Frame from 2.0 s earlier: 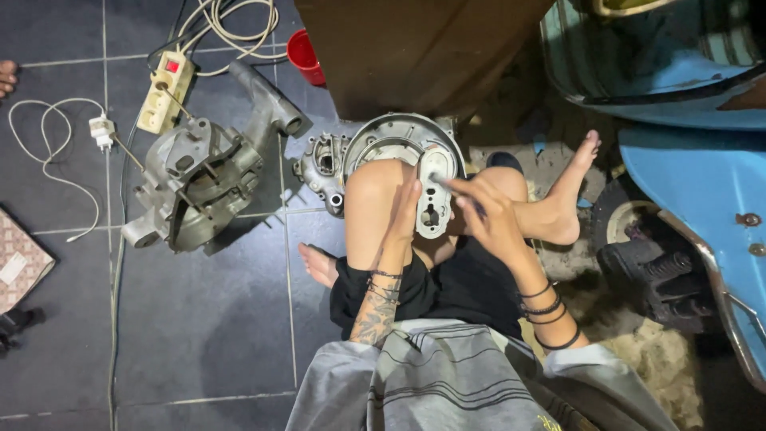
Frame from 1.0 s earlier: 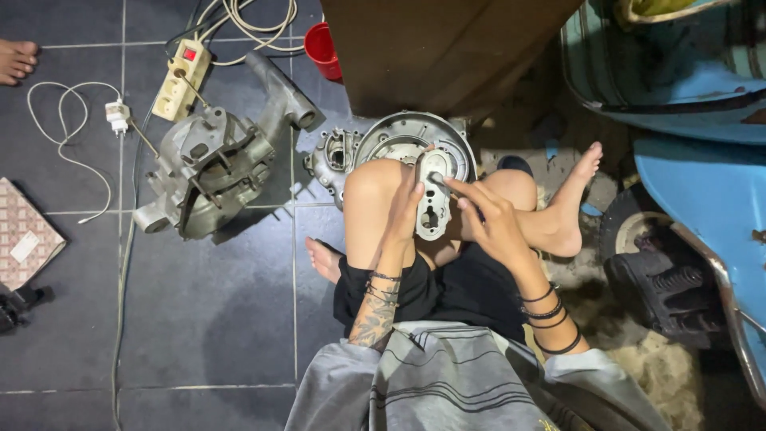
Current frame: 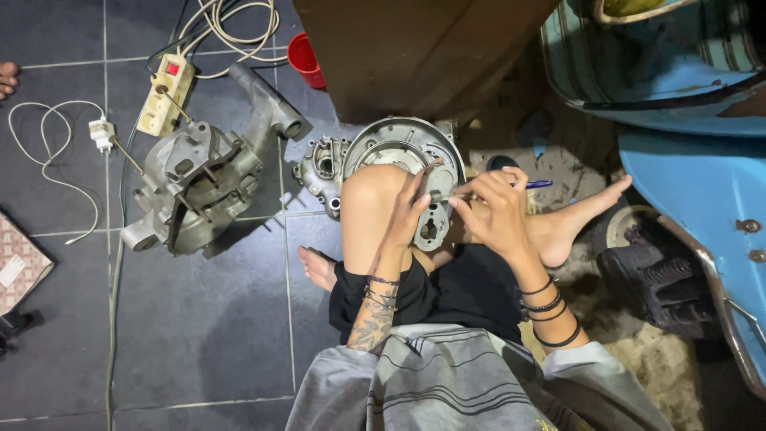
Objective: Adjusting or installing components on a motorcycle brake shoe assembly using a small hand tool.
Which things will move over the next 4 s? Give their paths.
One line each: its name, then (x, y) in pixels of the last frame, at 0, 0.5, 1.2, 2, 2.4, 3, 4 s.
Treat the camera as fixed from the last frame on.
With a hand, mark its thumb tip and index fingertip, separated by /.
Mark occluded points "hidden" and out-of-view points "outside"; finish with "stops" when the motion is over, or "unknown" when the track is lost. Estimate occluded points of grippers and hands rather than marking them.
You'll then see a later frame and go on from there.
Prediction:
blue-handled toothbrush: (491, 190) (509, 179) (473, 199) (497, 170) stops
left hand: (439, 196)/(438, 166) (435, 196)/(440, 163) (425, 191)/(432, 159) (426, 181)/(440, 151) (427, 184)/(440, 152) (419, 187)/(435, 156) (425, 183)/(432, 153)
right hand: (453, 196)/(460, 190) (468, 185)/(477, 180) (477, 209)/(468, 186) (488, 174)/(473, 166) (485, 177)/(469, 170) (488, 180)/(474, 170) (491, 184)/(476, 174)

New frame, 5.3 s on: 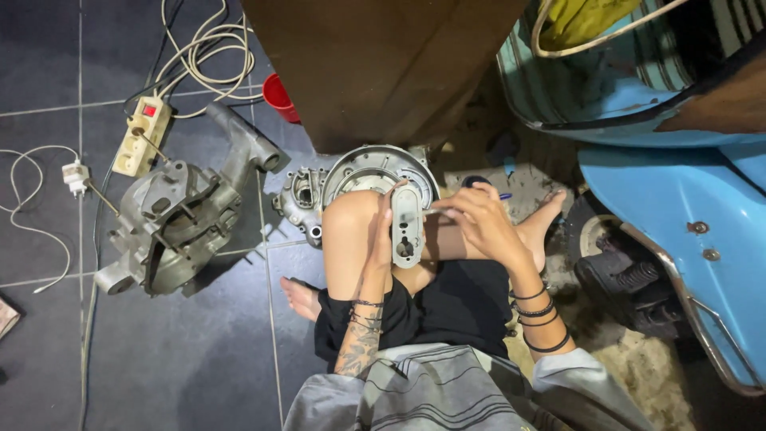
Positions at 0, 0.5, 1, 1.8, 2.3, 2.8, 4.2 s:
blue-handled toothbrush: (460, 206) (459, 204) (465, 196) (459, 205) (458, 205) (460, 208) (446, 220)
right hand: (450, 211)/(439, 205) (449, 210)/(439, 204) (450, 206)/(439, 199) (450, 211)/(439, 204) (451, 213)/(442, 205) (451, 208)/(441, 200) (441, 230)/(433, 205)

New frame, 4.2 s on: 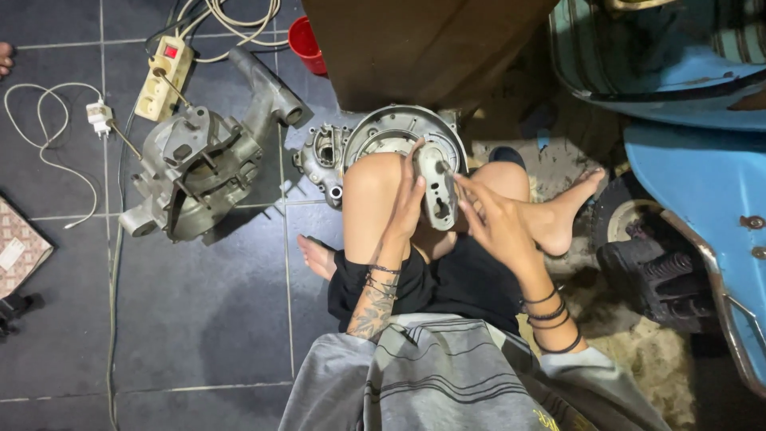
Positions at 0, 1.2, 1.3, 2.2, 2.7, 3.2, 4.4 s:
blue-handled toothbrush: (468, 194) (469, 230) (469, 229) (465, 222) (476, 216) (472, 225) (473, 197)
left hand: (423, 175)/(418, 140) (427, 174)/(411, 138) (428, 171)/(409, 139) (423, 174)/(407, 136) (426, 178)/(410, 139) (424, 179)/(408, 140) (404, 174)/(414, 137)
right hand: (462, 204)/(456, 177) (473, 228)/(463, 210) (472, 226)/(461, 209) (466, 232)/(463, 210) (483, 227)/(476, 210) (482, 236)/(474, 229) (476, 212)/(470, 197)

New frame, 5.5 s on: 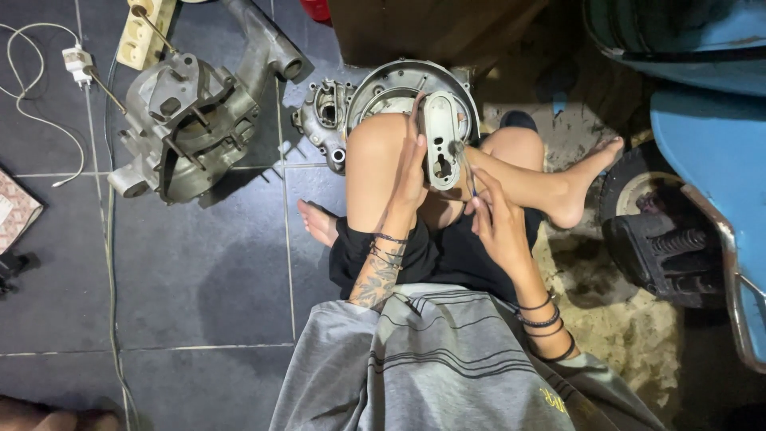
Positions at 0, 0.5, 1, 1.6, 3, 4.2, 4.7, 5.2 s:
oval gray metal housing with holes: (440, 141) (447, 153) (447, 156) (447, 159) (438, 155) (433, 152) (438, 154) (443, 156)
blue-handled toothbrush: (470, 182) (485, 152) (492, 151) (493, 156) (485, 163) (481, 158) (487, 145) (485, 152)
left hand: (426, 131)/(421, 94) (435, 139)/(435, 102) (435, 140)/(443, 102) (423, 142)/(444, 102) (410, 133)/(434, 117) (411, 126)/(431, 110) (404, 133)/(437, 123) (430, 137)/(454, 130)
right hand: (476, 199)/(471, 167) (498, 169)/(480, 142) (502, 155)/(481, 139) (500, 156)/(480, 143) (487, 167)/(474, 150) (479, 164)/(469, 147) (488, 154)/(481, 134) (483, 160)/(479, 141)

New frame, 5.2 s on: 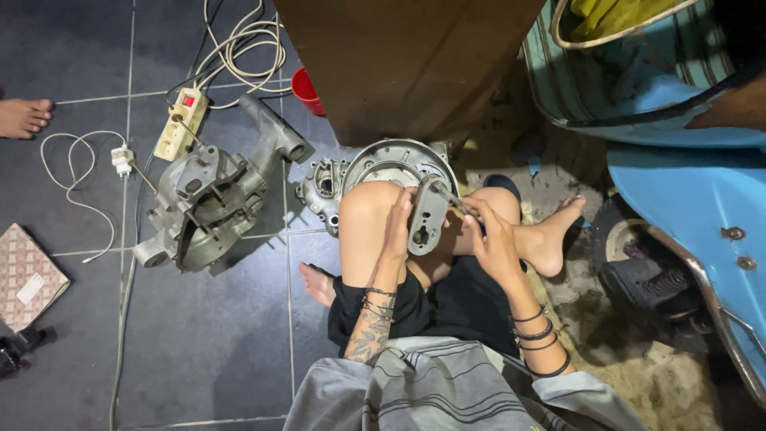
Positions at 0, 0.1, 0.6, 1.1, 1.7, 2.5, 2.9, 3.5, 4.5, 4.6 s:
blue-handled toothbrush: (464, 211) (460, 219) (457, 220) (469, 207) (451, 225) (448, 228) (460, 210) (449, 225) stops
left hand: (415, 200)/(437, 194) (409, 199)/(425, 191) (404, 190)/(420, 178) (405, 200)/(425, 192) (402, 199)/(424, 192) (406, 197)/(421, 184) stops
right hand: (463, 218)/(458, 202) (459, 224)/(452, 208) (460, 227)/(449, 212) (467, 218)/(459, 201) (455, 232)/(446, 216) (452, 234)/(440, 212) (459, 220)/(449, 195) (452, 232)/(442, 213) stops

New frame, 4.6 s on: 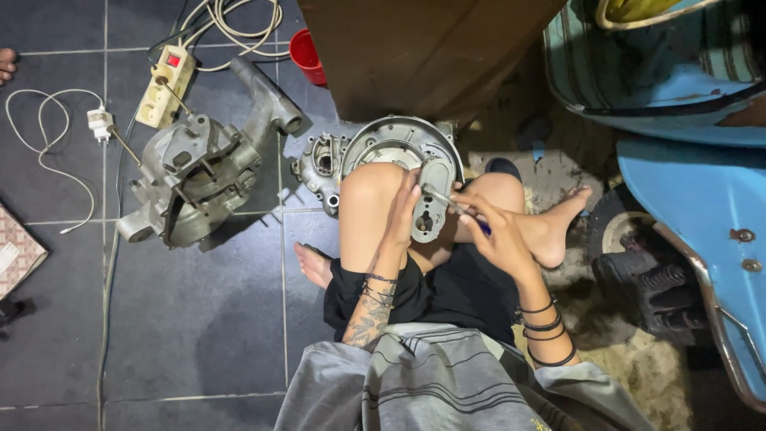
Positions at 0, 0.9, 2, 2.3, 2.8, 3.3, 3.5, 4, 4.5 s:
blue-handled toothbrush: (461, 210) (476, 199) (471, 198) (467, 200) (470, 197) (461, 209) (477, 196) (475, 195) (470, 202)
right hand: (460, 217)/(452, 194) (475, 207)/(469, 183) (470, 208)/(461, 185) (471, 211)/(459, 191) (471, 205)/(460, 184) (464, 217)/(452, 197) (476, 204)/(467, 182) (476, 201)/(470, 183) (469, 214)/(469, 199)

